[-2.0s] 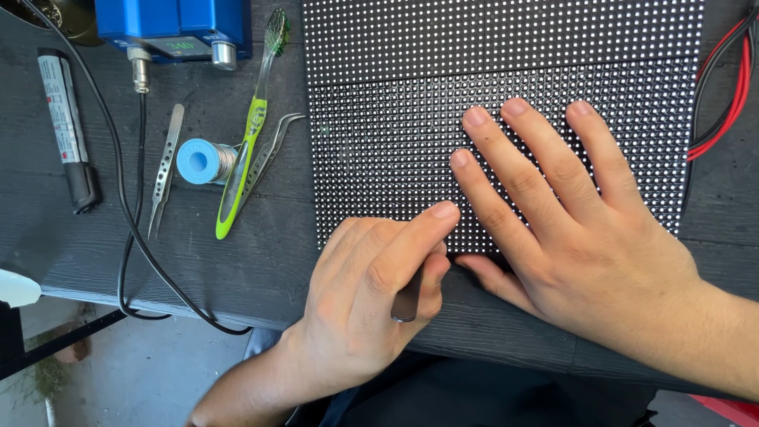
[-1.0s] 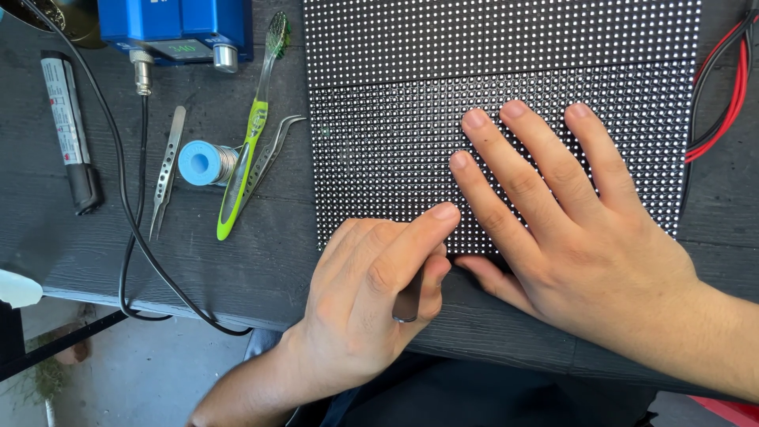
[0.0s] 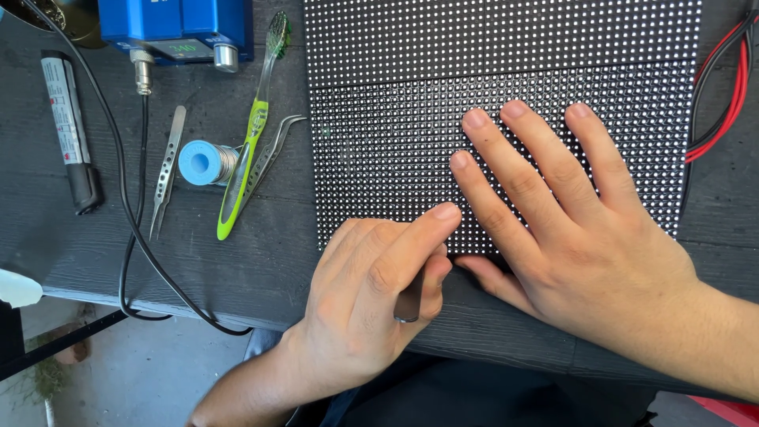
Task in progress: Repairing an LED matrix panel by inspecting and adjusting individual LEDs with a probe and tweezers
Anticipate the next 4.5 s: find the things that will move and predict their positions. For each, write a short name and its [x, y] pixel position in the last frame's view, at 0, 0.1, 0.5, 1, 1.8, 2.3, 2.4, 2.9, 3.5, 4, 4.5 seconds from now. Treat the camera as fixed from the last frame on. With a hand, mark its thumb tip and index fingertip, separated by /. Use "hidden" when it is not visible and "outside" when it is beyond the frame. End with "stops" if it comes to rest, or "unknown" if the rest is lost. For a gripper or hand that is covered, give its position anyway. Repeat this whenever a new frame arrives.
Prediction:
black curved tweezers: [412, 294] [412, 294] [412, 293] [413, 293] [413, 291] [406, 291] [384, 305] [351, 202] [292, 197] stops
left hand: [442, 263]/[443, 221] [442, 262]/[444, 222] [441, 264]/[445, 220] [442, 267]/[443, 218] [441, 265]/[445, 219] [434, 265]/[433, 220] [416, 274]/[416, 230] [330, 247]/[269, 183] [142, 187]/[131, 181] outside unknown

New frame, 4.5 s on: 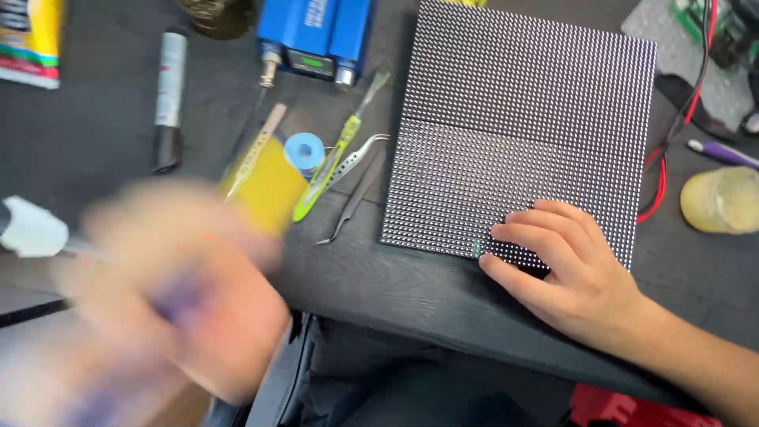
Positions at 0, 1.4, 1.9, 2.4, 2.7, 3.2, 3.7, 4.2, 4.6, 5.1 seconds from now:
yellow-handled soldering iron: hidden [455, 318] [458, 324] [459, 327] [458, 327] [457, 327] [456, 325] [453, 343] [442, 340] [429, 320]
right hand: [492, 262]/[485, 253] [476, 248]/[470, 250] [475, 245]/[467, 249] [472, 246]/[466, 248] [471, 247]/[465, 249] [471, 248]/[463, 249] [473, 248]/[462, 250] [470, 246]/[463, 251] [471, 247]/[462, 248] [485, 270]/[483, 250]

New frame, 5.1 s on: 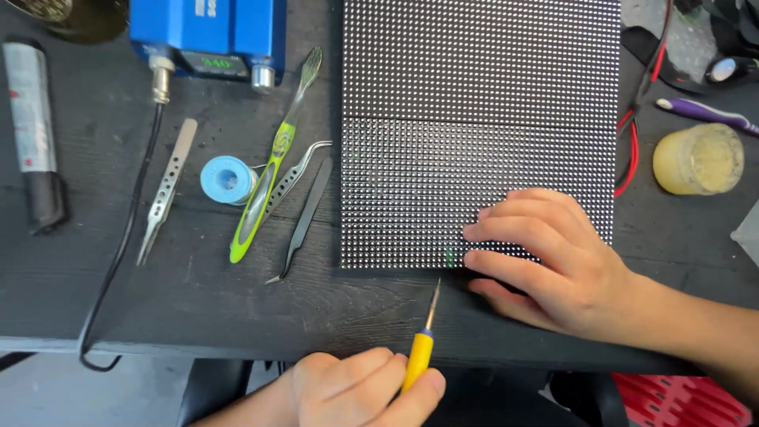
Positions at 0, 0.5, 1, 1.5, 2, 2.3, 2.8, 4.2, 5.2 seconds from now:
yellow-handled soldering iron: [419, 352] [434, 362] [540, 369] [551, 360] [504, 358] [498, 351] [492, 350] [490, 343] [488, 342]
left hand: [405, 367]/[432, 373] outside/[443, 386] outside [498, 310]/[472, 309] [494, 256]/[455, 264] [498, 254]/[459, 258] [500, 251]/[468, 255] [504, 246]/[475, 252] [504, 245]/[477, 251]
right hand: [475, 283]/[469, 261] [495, 291]/[473, 268] outside outside/[529, 410] [505, 382]/[493, 389] [499, 371]/[490, 377] [488, 366]/[497, 374] [488, 360]/[497, 364] [484, 357]/[501, 363]

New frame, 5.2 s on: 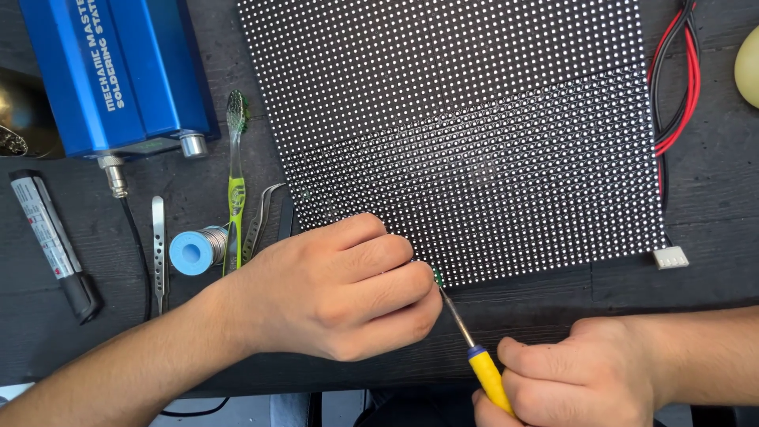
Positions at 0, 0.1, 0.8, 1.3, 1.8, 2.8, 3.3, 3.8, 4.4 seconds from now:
yellow-handled soldering iron: [485, 369] [484, 368] [487, 369] [487, 372] [485, 371] [525, 406] outside outside outside
left hand: [438, 289]/[414, 296] [439, 289]/[415, 296] [439, 290]/[415, 297] [438, 290]/[416, 299] [438, 293]/[414, 298] [387, 341]/[406, 344] outside outside outside
right hand: [477, 390]/[503, 392] [477, 389]/[505, 390] [480, 395]/[497, 394] [480, 396]/[499, 397] [477, 391]/[503, 395] outside outside outside outside/[495, 406]

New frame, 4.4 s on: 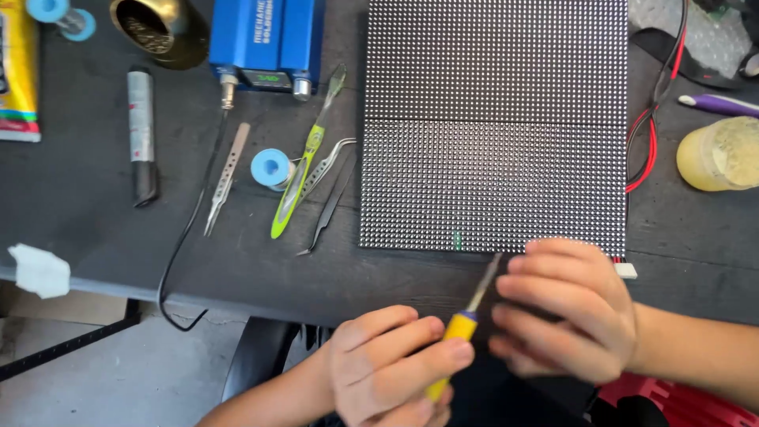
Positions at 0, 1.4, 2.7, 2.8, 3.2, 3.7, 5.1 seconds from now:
yellow-handled soldering iron: [455, 337] [433, 300] stops
left hand: [442, 399]/[434, 395] [428, 315]/[437, 303] [432, 316]/[438, 306] [431, 319]/[438, 307] [432, 319]/[436, 303] [429, 323]/[435, 308] [439, 318]/[439, 301]
right hand: [498, 350]/[499, 312] [468, 268]/[470, 256] stops

